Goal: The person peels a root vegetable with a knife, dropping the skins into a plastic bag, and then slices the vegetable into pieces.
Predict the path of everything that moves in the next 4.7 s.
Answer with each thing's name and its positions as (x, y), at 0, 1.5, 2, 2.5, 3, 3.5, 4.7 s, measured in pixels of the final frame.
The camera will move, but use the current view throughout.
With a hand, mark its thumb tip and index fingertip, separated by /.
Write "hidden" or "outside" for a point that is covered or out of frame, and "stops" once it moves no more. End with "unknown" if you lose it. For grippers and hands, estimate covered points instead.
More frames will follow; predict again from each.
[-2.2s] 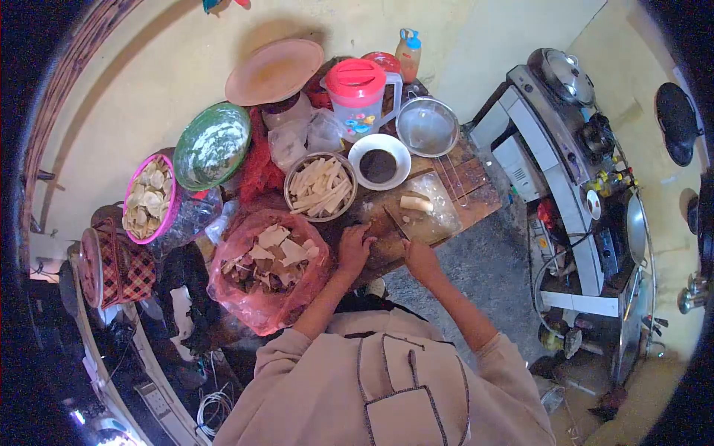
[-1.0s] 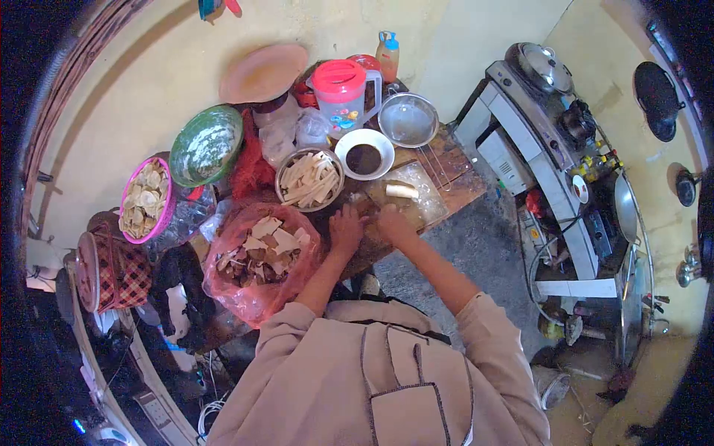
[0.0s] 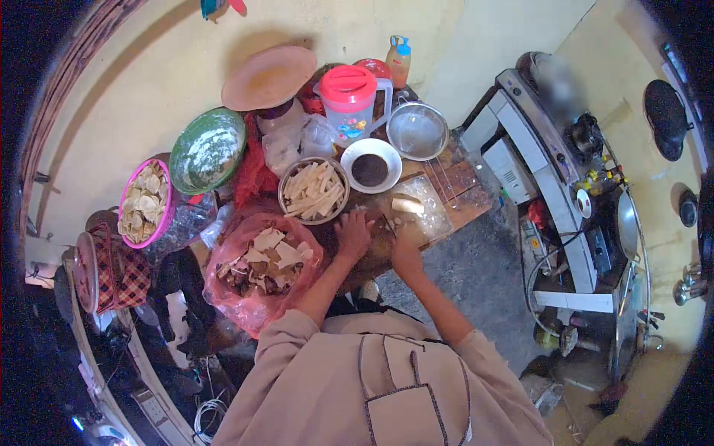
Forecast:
kitchen knife: (389, 226) (430, 219) (429, 223) (405, 214) (421, 217) (418, 214) (248, 265)
brown-skinned cassava root piece: (357, 221) (366, 225) (366, 225) (366, 225) (366, 225) (370, 217) (236, 268)
small cassava end scraps: (392, 224) (407, 219) (405, 220) (245, 262) hidden hidden hidden
left hand: (371, 222)/(361, 209) (402, 224)/(396, 223) (403, 224)/(399, 222) (257, 262)/(248, 254) (374, 238)/(365, 221) (370, 209)/(376, 204) (218, 275)/(241, 249)
right hand: (390, 239)/(397, 237) (424, 242)/(432, 239) (425, 245)/(432, 239) (402, 236)/(412, 228) (415, 242)/(425, 237) (421, 246)/(425, 243) (253, 308)/(264, 290)

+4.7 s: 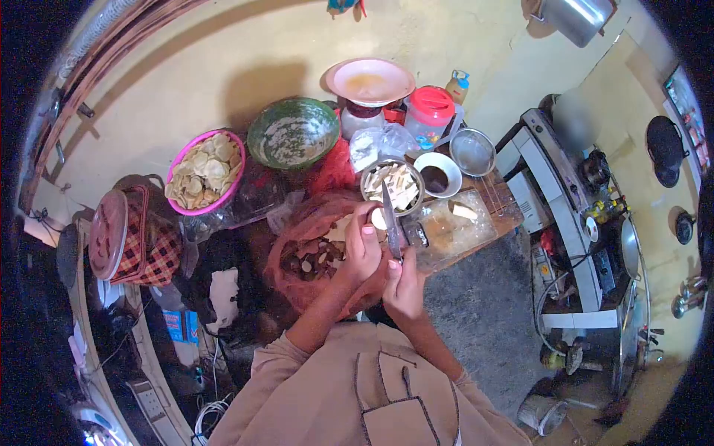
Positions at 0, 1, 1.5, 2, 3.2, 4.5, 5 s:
kitchen knife: (390, 220) (355, 256) (359, 258) (362, 259) (363, 264) (360, 241) (354, 241)
brown-skinned cassava root piece: (377, 222) (331, 218) (334, 219) (338, 223) (336, 226) (347, 229) (343, 228)
left hand: (364, 225)/(378, 208) (351, 215)/(340, 207) (349, 213)/(340, 211) (351, 212)/(350, 213) (351, 220)/(342, 217) (335, 212)/(345, 211) (328, 211)/(343, 214)
right hand: (394, 259)/(397, 247) (360, 276)/(377, 249) (359, 280)/(376, 256) (360, 278)/(371, 255) (359, 283)/(365, 269) (370, 271)/(363, 266) (361, 273)/(366, 254)

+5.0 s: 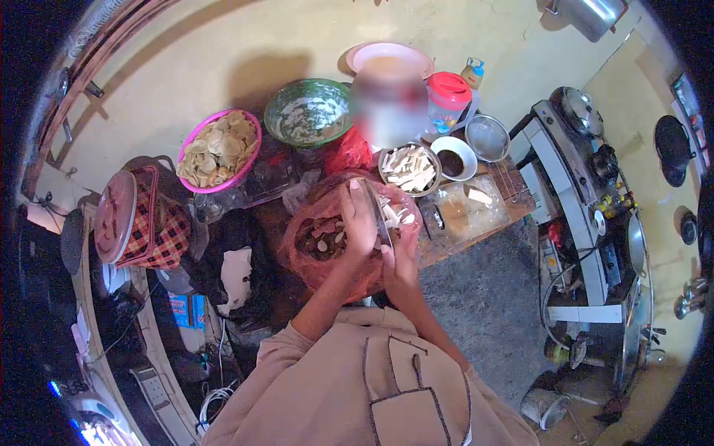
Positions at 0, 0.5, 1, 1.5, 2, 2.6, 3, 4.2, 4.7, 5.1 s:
kitchen knife: (378, 215) (382, 207) (397, 210) (406, 203) (404, 210) (409, 206) (411, 212) (421, 207) (392, 207) (386, 204)
brown-skinned cassava root piece: (366, 203) (359, 198) (379, 208) (389, 213) (386, 214) (386, 215) (391, 214) (398, 207) (374, 194) (369, 194)
left hand: (352, 185)/(366, 189) (334, 185)/(353, 176) (382, 218)/(377, 190) (397, 221)/(384, 194) (396, 223)/(383, 194) (397, 226)/(383, 193) (403, 227)/(387, 192) (400, 221)/(394, 189) (350, 177)/(376, 170) (344, 179)/(362, 171)
right hand: (386, 248)/(390, 230) (397, 238)/(402, 219) (413, 231)/(390, 211) (420, 234)/(397, 225) (421, 234)/(396, 246) (423, 231)/(399, 246) (425, 234)/(407, 258) (436, 232)/(410, 245) (411, 237)/(400, 256) (405, 235)/(394, 246)

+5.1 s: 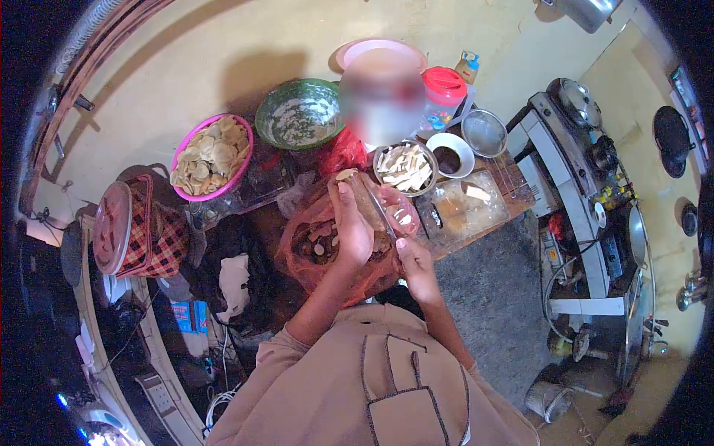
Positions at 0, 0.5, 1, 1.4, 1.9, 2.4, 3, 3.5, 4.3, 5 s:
kitchen knife: (379, 209) (379, 208) (378, 208) (380, 207) (381, 200) (383, 200) (391, 199) (391, 200) (393, 193) (396, 200)
brown-skinned cassava root piece: (361, 200) (365, 203) (364, 206) (367, 205) (368, 201) (372, 201) (377, 199) (380, 202) (381, 200) (386, 205)
left hand: (334, 186)/(353, 176) (341, 186)/(360, 183) (341, 187)/(356, 185) (346, 189)/(354, 185) (361, 189)/(367, 184) (366, 191)/(371, 187) (369, 191)/(372, 185) (370, 194)/(375, 187) (376, 195)/(377, 186) (388, 202)/(381, 189)
right hand: (400, 241)/(389, 251) (395, 242)/(385, 239) (395, 237)/(385, 238) (397, 234)/(389, 246) (397, 233)/(397, 239) (396, 227)/(397, 236) (406, 228)/(392, 238) (406, 227)/(396, 244) (409, 221)/(395, 209) (408, 226)/(406, 217)

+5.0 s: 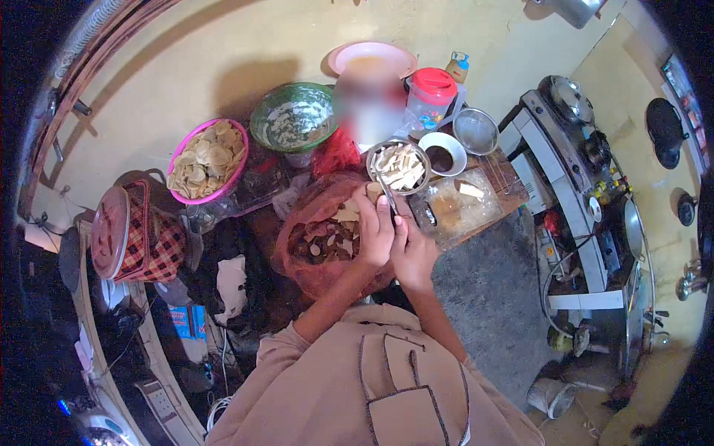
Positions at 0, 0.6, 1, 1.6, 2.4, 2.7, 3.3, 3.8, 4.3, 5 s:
kitchen knife: (388, 196) (417, 186) (409, 182) (379, 186) (381, 186) (379, 191) (384, 189) (375, 196) (372, 211) (391, 206)
brown-skinned cassava root piece: (378, 201) (380, 209) (374, 206) (356, 205) (353, 206) (355, 208) (352, 211) (343, 208) (347, 208) (361, 216)
left hand: (380, 198)/(374, 186) (368, 197)/(378, 191) (370, 202)/(373, 194) (355, 203)/(355, 196) (344, 205)/(352, 201) (344, 205)/(352, 204) (337, 206)/(343, 195) (334, 207)/(338, 198) (336, 208)/(338, 199) (343, 216)/(333, 208)
right hand: (401, 221)/(399, 213) (392, 212)/(394, 198) (385, 203)/(384, 194) (372, 203)/(372, 194) (364, 207)/(365, 199) (370, 204)/(371, 199) (368, 210)/(366, 200) (358, 214)/(355, 210) (362, 213)/(361, 208) (374, 228)/(379, 213)

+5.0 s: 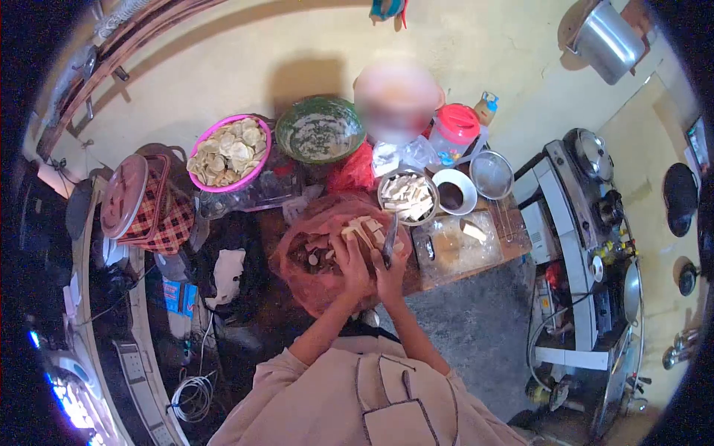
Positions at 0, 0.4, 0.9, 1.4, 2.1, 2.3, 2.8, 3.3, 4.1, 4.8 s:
kitchen knife: (390, 235) (377, 233) (372, 235) (367, 238) (368, 238) (383, 237) (365, 236) (366, 257) (358, 234) (347, 246)
brown-skinned cassava root piece: (360, 239) (350, 237) (342, 233) (350, 236) (347, 232) (348, 236) (341, 232) (336, 233) (338, 232) (336, 223)
left hand: (343, 235)/(336, 226) (342, 223)/(346, 224) (334, 218)/(340, 219) (339, 222)/(345, 221) (331, 209)/(346, 214) (334, 208)/(357, 217) (321, 210)/(346, 214) (309, 210)/(334, 211) (309, 210)/(333, 209) (311, 206)/(327, 207)
right hand: (370, 253)/(379, 239) (365, 247)/(377, 239) (353, 244)/(354, 244) (358, 246)/(361, 240) (352, 242)/(354, 236) (359, 241)/(356, 236) (356, 247)/(357, 235) (356, 264)/(372, 239) (362, 245)/(359, 229) (351, 245)/(354, 243)

